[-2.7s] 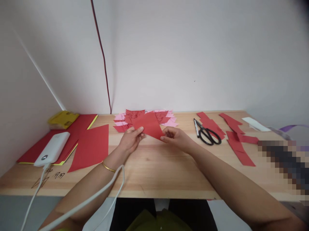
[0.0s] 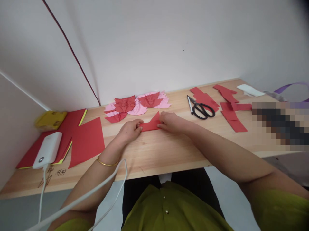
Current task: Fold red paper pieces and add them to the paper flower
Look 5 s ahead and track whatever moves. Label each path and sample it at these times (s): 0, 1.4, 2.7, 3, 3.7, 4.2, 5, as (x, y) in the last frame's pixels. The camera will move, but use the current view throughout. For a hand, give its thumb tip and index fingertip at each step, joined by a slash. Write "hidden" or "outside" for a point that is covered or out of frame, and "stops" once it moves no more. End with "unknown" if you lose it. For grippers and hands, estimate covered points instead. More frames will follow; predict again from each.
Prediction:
left hand: (142, 128)/(144, 122) (143, 129)/(144, 124) (145, 131)/(154, 129) (146, 132)/(151, 133) (145, 134)/(147, 135) (141, 135)/(143, 138) (144, 131)/(143, 128)
right hand: (158, 125)/(163, 126) (159, 126)/(162, 126) (159, 126)/(161, 126) (159, 126)/(161, 126) (160, 130)/(157, 134) (167, 129)/(163, 133) (160, 124)/(156, 121)

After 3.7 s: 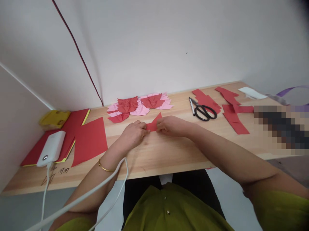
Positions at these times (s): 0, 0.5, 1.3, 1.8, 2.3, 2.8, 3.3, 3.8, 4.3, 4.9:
red paper piece: (154, 124) (155, 125) (154, 127) (153, 128) (156, 133) (156, 131) (154, 125) (152, 115) (154, 113) (149, 113)
left hand: (148, 134)/(149, 136) (143, 135)/(145, 138) (146, 131)/(146, 128) (148, 134)/(145, 128) (151, 138)/(152, 124) (154, 132)/(154, 132) (148, 126)/(149, 125) (149, 124)/(149, 123) (150, 124)/(150, 122) (147, 124)/(146, 121)
right hand: (162, 131)/(159, 135) (169, 130)/(166, 133) (163, 125)/(158, 121) (161, 131)/(156, 123) (163, 140)/(161, 132) (157, 132)/(159, 132) (162, 118)/(164, 121) (158, 116)/(163, 121) (152, 125)/(149, 123) (163, 107)/(163, 112)

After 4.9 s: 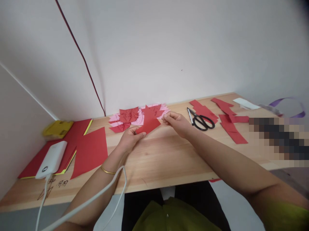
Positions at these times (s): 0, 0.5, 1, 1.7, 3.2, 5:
red paper piece: (150, 123) (154, 126) (153, 124) (155, 138) stops
left hand: (148, 134)/(147, 131) (150, 136)/(150, 133) (148, 134)/(146, 136) (151, 144)/(158, 143) (153, 150)/(159, 147) (150, 141)/(151, 140)
right hand: (163, 118)/(163, 122) (161, 121)/(164, 127) (159, 126)/(163, 129) (162, 135)/(162, 132) (164, 138)/(166, 137) (198, 118)/(198, 115)

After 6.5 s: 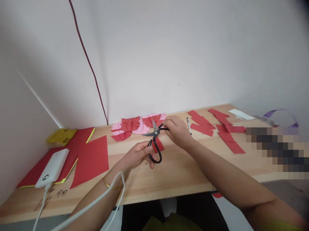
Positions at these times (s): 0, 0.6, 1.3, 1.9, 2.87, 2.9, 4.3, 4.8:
red paper piece: (158, 145) (158, 145) (153, 151) (155, 153) (155, 155) (155, 155) (152, 156) (151, 159)
black-handled scissors: (157, 135) (159, 132) (166, 137) (170, 145) (166, 154) (165, 155) (163, 160) (160, 162)
left hand: (154, 148)/(155, 155) (159, 149)/(159, 152) (151, 157)/(148, 151) (150, 157)/(151, 147) (150, 153)/(156, 151) (150, 152)/(156, 151) (148, 155)/(154, 152) (146, 157)/(153, 155)
right hand: (164, 129)/(161, 130) (156, 136)/(156, 141) (165, 137)/(172, 143) (170, 146)/(173, 144) (169, 156)/(165, 150) (169, 156)/(164, 150) (168, 160)/(163, 157) (166, 161)/(161, 157)

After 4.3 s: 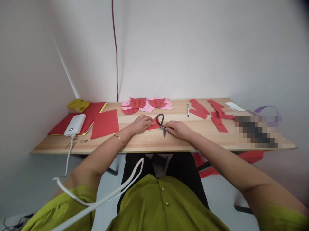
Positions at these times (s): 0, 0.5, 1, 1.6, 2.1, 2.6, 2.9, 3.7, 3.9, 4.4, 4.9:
red paper piece: (154, 124) (154, 126) (153, 126) (152, 126) (150, 126) (151, 125) (151, 125) (151, 125) (150, 125) (151, 127) (149, 129)
left hand: (150, 125)/(155, 125) (149, 126)/(154, 126) (148, 127)/(154, 126) (149, 128)/(153, 126) (149, 128)/(151, 127) (148, 128)/(150, 123) (150, 131)/(150, 124) (149, 131)/(148, 127) (149, 131)/(147, 126) (148, 127)/(148, 120) (144, 128)/(150, 128)
right hand: (166, 128)/(163, 127) (165, 129)/(161, 127) (166, 134)/(162, 131) (169, 135)/(162, 130) (166, 133)/(160, 130) (171, 133)/(165, 129) (172, 130)/(166, 126) (172, 128)/(167, 124) (172, 127)/(167, 123) (164, 131)/(158, 128) (165, 133)/(159, 130)

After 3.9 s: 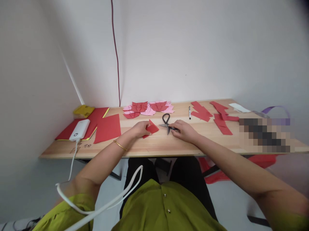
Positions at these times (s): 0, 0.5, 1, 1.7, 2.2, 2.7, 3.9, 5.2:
black-handled scissors: (168, 126) (159, 129) (159, 131) (156, 135) (155, 135) (155, 136) (152, 138) (153, 139)
left hand: (151, 134)/(148, 130) (149, 130)/(149, 124) (146, 132)/(151, 132) (147, 135)/(150, 134) (147, 135)/(149, 134) (147, 134)/(147, 136) (144, 139)/(147, 138) (144, 142)/(147, 139)
right hand: (174, 131)/(168, 126) (165, 134)/(160, 132) (167, 136)/(160, 134) (163, 140)/(157, 138) (163, 141)/(157, 139) (162, 142)/(156, 140) (160, 144)/(154, 141) (161, 145)/(156, 143)

